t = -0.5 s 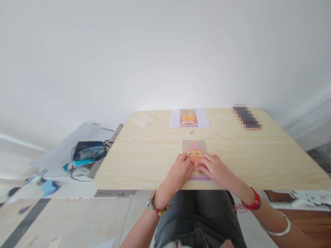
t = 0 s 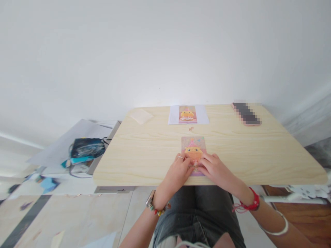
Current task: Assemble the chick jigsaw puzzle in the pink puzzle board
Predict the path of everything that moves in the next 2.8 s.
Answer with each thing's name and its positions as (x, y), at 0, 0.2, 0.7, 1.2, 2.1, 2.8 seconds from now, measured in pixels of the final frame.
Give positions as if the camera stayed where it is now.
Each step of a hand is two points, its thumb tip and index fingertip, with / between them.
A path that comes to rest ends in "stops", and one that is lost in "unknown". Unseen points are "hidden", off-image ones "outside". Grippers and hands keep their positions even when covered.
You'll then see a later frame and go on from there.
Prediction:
small pink jigsaw piece: (191, 129) (191, 129) (191, 129) (191, 129) (191, 129) (192, 137)
left hand: (192, 168)/(193, 167) (192, 169)/(194, 168) (191, 170)/(194, 168) (191, 170)/(193, 169) (190, 175)/(196, 171) (184, 161)/(186, 154)
right hand: (199, 167)/(199, 168) (199, 169)/(199, 169) (199, 169)/(198, 170) (199, 170)/(197, 170) (196, 136)/(193, 135) (191, 141)/(191, 138)

